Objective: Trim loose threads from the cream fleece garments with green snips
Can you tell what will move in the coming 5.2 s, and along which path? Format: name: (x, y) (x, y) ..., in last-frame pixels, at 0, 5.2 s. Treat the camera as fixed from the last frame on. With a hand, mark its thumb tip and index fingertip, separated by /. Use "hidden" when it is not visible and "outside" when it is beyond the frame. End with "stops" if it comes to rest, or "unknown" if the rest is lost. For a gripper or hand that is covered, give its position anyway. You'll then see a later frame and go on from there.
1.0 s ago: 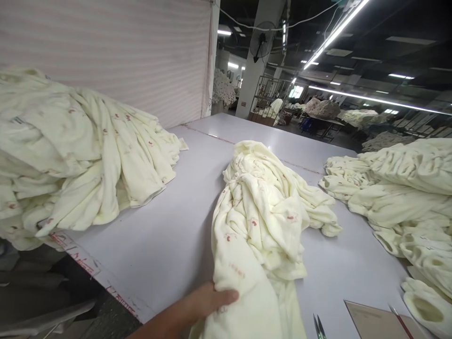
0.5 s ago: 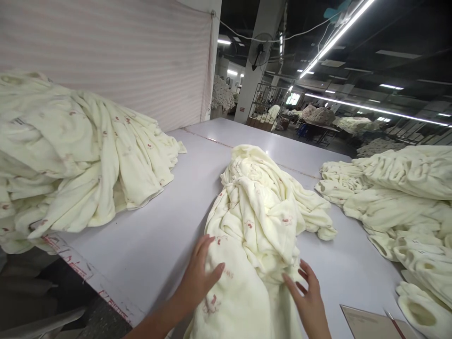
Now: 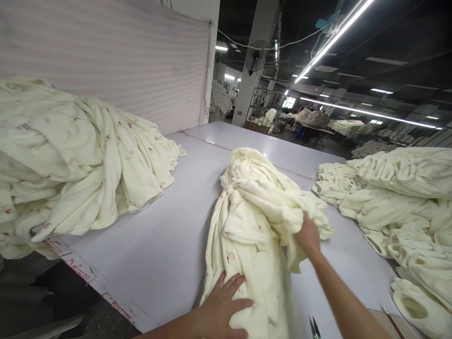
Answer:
green thread snips: (314, 329) (263, 247)
bundle of cream fleece garments: (254, 224) (246, 205)
left hand: outside/(254, 303) (239, 234)/(240, 225)
right hand: (290, 219)/(298, 208) (245, 250)/(253, 247)

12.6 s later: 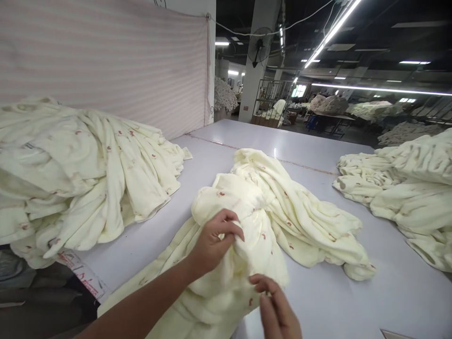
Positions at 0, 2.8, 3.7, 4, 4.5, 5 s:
green thread snips: hidden (283, 275) (273, 266) (271, 265) (280, 257) (271, 269)
bundle of cream fleece garments: (251, 224) (260, 217) stops
left hand: (235, 233)/(244, 241) (264, 256)/(266, 230) (268, 232)/(260, 247) (267, 235)/(260, 244) (265, 242)/(259, 248) (261, 239)/(253, 249)
right hand: (261, 290)/(253, 282) (272, 262)/(270, 253) (267, 266)/(266, 258) (267, 263)/(262, 260) (270, 251)/(268, 256) (265, 267)/(264, 264)

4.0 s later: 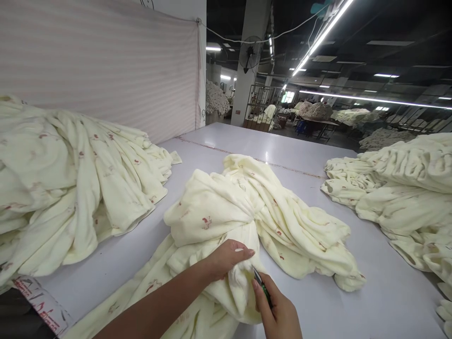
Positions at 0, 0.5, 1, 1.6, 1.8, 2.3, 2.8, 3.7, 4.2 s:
green thread snips: (261, 284) (270, 275) (261, 288) (259, 287) (285, 284) (262, 284) (260, 287) (264, 278) (276, 290)
left hand: (256, 250)/(249, 259) (254, 258)/(248, 264) (250, 255)/(241, 266) (253, 261)/(250, 268) (252, 275)/(253, 273) (249, 259)/(239, 257) (249, 264)/(241, 261) (245, 259)/(241, 254) (241, 210)/(239, 206)
right hand: (255, 283)/(252, 277) (259, 269)/(257, 273) (255, 287)/(254, 281) (253, 286)/(252, 292) (266, 280)/(273, 271) (254, 284)/(252, 297) (253, 284)/(253, 286) (263, 283)/(258, 292) (266, 278)/(268, 286)

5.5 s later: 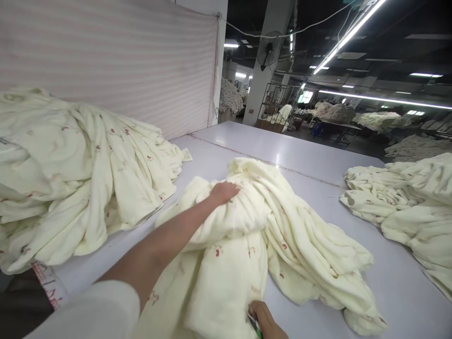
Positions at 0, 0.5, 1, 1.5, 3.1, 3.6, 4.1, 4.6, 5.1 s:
green thread snips: hidden hidden outside (283, 330) hidden hidden (286, 319) (275, 319) (270, 281)
bundle of cream fleece garments: (251, 240) (257, 242) stops
left hand: (240, 184)/(235, 187) (260, 329)/(267, 297) (245, 286)/(244, 279) (234, 311)/(255, 282) (255, 273)/(232, 285) (259, 280)/(231, 288) (249, 279)/(238, 287) (223, 224)/(233, 226) (257, 314)/(268, 288)

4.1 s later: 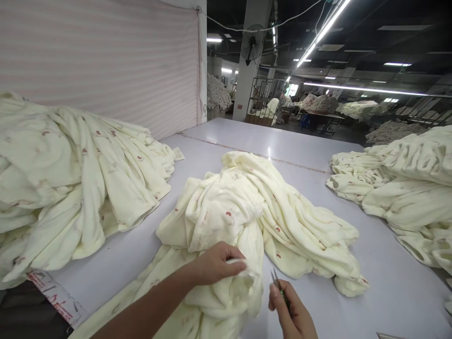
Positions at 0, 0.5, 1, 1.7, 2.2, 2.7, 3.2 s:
green thread snips: (279, 287) (271, 290) (261, 252) (281, 287) (253, 280) (245, 237) (282, 249)
left hand: (244, 256)/(236, 264) (218, 211)/(227, 213) (255, 288)/(263, 265) (213, 201)/(227, 193) (216, 202)/(228, 193) (216, 196)/(228, 190) (229, 207)/(240, 200)
right hand: (276, 285)/(274, 299) (260, 284)/(260, 283) (252, 243)/(248, 236) (262, 268)/(259, 279) (242, 270)/(242, 268) (236, 235)/(236, 236) (262, 246)/(264, 251)

